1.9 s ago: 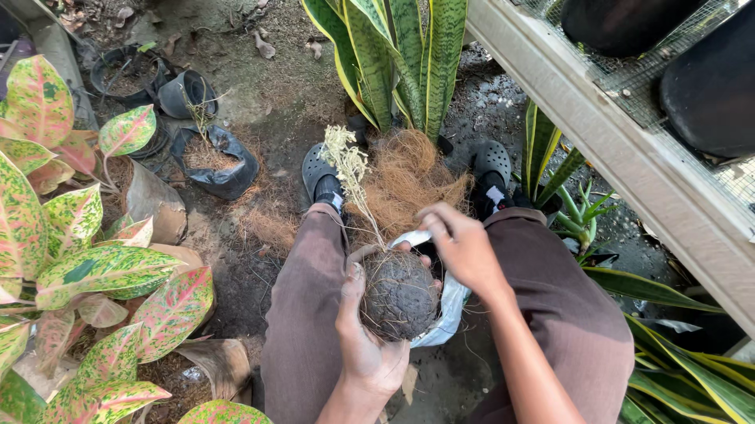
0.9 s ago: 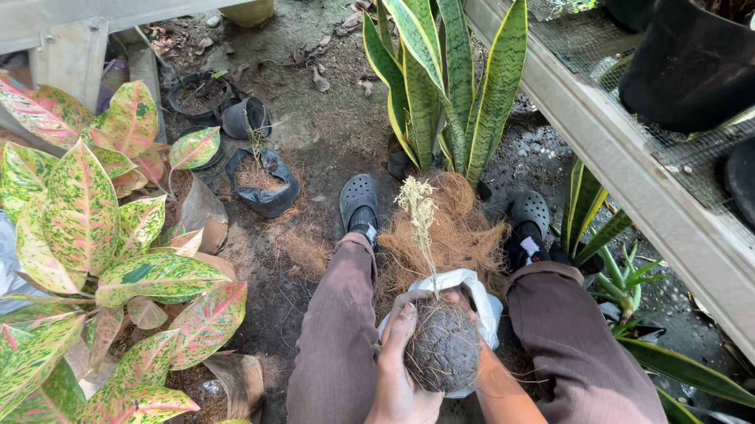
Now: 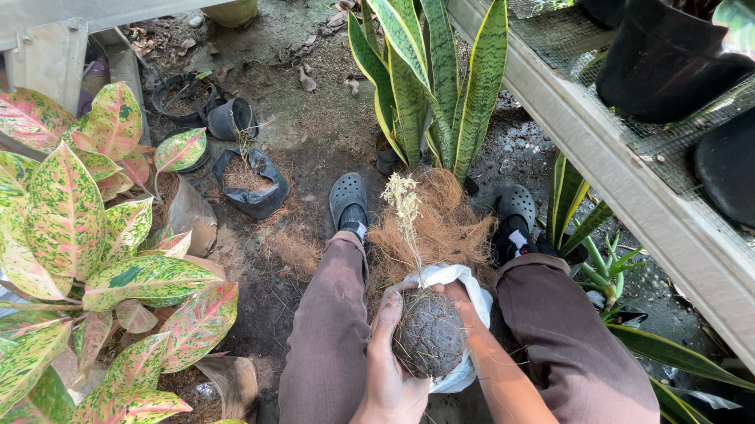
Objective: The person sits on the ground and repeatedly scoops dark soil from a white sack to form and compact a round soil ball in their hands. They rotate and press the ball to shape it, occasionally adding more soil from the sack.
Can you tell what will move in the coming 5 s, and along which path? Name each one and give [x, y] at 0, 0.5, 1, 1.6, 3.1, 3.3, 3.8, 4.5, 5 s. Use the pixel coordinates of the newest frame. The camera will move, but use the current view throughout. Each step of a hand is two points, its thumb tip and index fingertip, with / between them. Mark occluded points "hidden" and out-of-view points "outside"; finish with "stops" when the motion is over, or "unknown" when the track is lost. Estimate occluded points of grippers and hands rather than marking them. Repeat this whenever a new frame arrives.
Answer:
left hand: [391, 297]/[416, 286] [391, 298]/[414, 286] [392, 298]/[415, 287] [388, 298]/[411, 285] [378, 293]/[400, 282] stops
right hand: [453, 304]/[432, 273] [452, 305]/[429, 280] [447, 302]/[429, 283] [441, 291]/[429, 282] [446, 294]/[434, 304] [439, 299]/[431, 301] [448, 292]/[435, 293] [448, 295]/[436, 295] [453, 297]/[439, 303]

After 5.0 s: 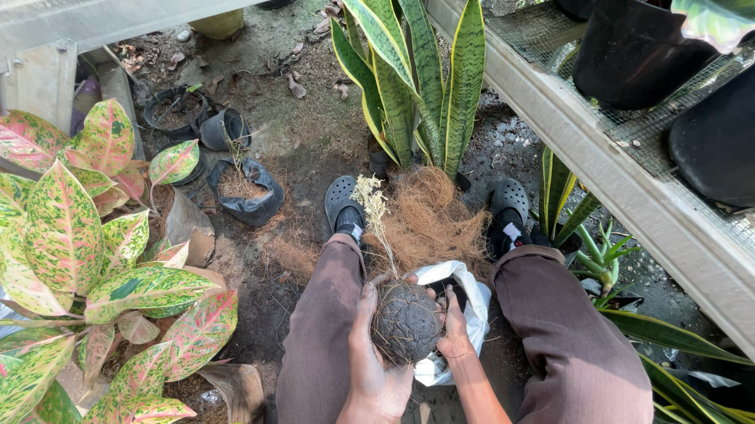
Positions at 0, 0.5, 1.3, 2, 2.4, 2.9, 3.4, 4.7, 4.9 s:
left hand: [365, 292]/[391, 278] [368, 293]/[394, 281] [367, 295]/[392, 283] [366, 289]/[409, 282] [370, 291]/[394, 281] stops

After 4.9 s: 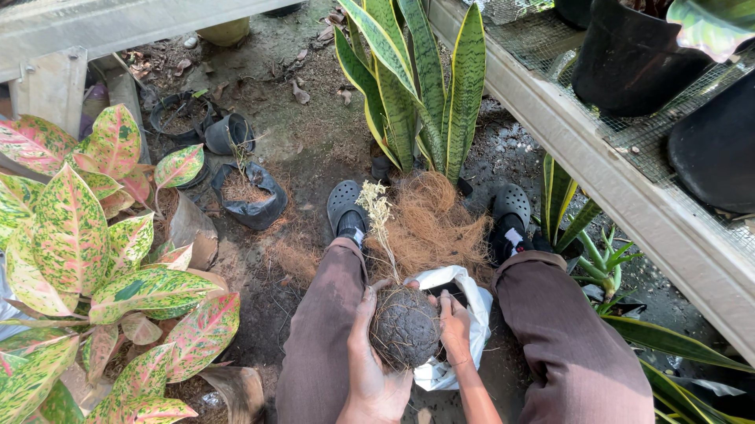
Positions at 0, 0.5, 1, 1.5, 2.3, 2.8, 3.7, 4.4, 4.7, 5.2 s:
right hand: [446, 294]/[432, 301] [437, 294]/[430, 299] [436, 301]/[426, 302] [442, 298]/[426, 300] [456, 296]/[441, 308] [451, 290]/[439, 304] [459, 293]/[437, 307] [450, 296]/[430, 306] [441, 307]/[435, 303] [437, 309]/[446, 297]

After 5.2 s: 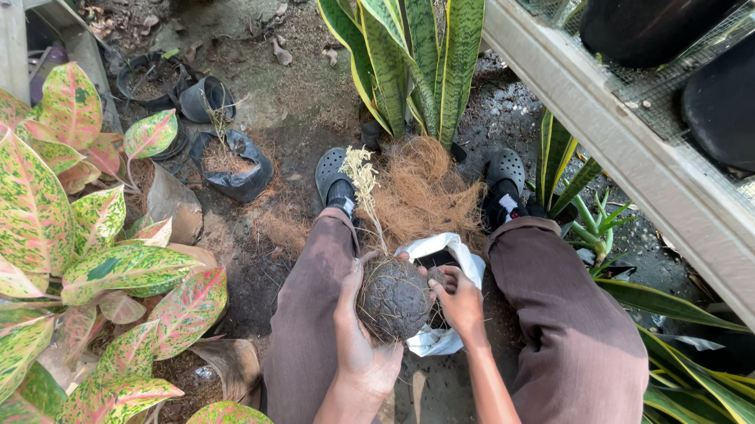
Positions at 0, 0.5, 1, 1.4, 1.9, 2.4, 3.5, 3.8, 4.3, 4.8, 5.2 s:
left hand: [352, 268]/[381, 253] [351, 269]/[381, 254] [356, 270]/[385, 257] [355, 269]/[400, 258] [354, 274]/[381, 259] [353, 274]/[381, 259] [357, 272]/[395, 261] [352, 272]/[383, 263] stops
right hand: [432, 281]/[440, 268] [437, 290]/[428, 275] [431, 292]/[427, 282] [432, 284]/[432, 285] [424, 297]/[422, 294] [430, 281]/[432, 295] [437, 277]/[428, 277] [454, 271]/[443, 292] [442, 272]/[429, 272] [459, 271]/[446, 295] [455, 271]/[441, 288]

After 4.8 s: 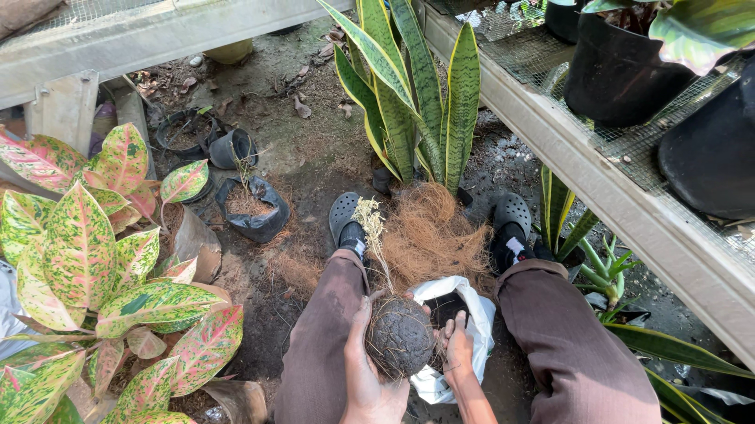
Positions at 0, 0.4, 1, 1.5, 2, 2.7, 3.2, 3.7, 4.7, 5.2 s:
right hand: [464, 309]/[450, 333] [460, 309]/[445, 326] [464, 310]/[448, 329] [449, 310]/[441, 324] [453, 311]/[441, 327] [464, 310]/[449, 330] [455, 310]/[439, 321] [449, 313]/[437, 313] [457, 311]/[446, 321] [459, 314]/[445, 330]

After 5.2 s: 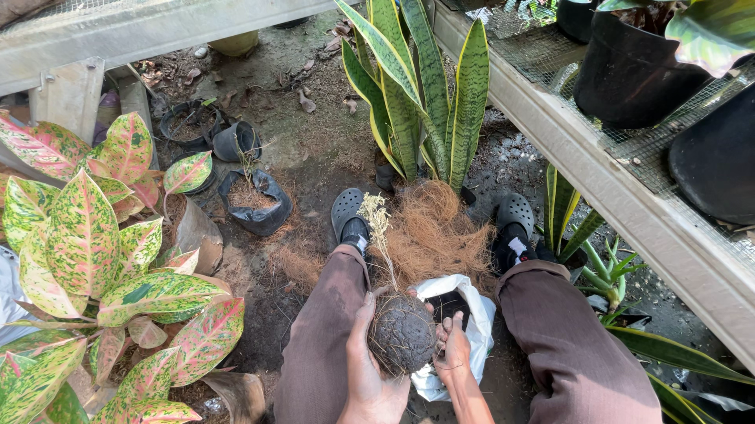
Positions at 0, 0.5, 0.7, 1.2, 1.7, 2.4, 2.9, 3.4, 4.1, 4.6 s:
soil ball with small pale plant: [402, 334] [408, 334] [415, 336] [423, 342] [416, 343] [421, 341] [423, 342] [424, 340] [422, 348] [430, 360]
small lump of dark soil: hidden [462, 303] [487, 305] hidden hidden hidden hidden hidden hidden hidden
left hand: [366, 299]/[406, 290] [370, 301]/[402, 289] [380, 301]/[409, 290] [400, 312]/[415, 299] [403, 313]/[410, 300] [417, 329]/[416, 299] [421, 329]/[417, 300] [426, 329]/[420, 299] [425, 342]/[420, 306] [433, 359]/[427, 315]
right hand: [461, 311]/[446, 326] [462, 310]/[458, 291] [495, 312]/[492, 279] [453, 335]/[446, 306] [442, 343]/[433, 314] [452, 341]/[467, 310] [448, 342]/[455, 306] [450, 349]/[450, 304] [460, 352]/[458, 328] [461, 363]/[476, 334]

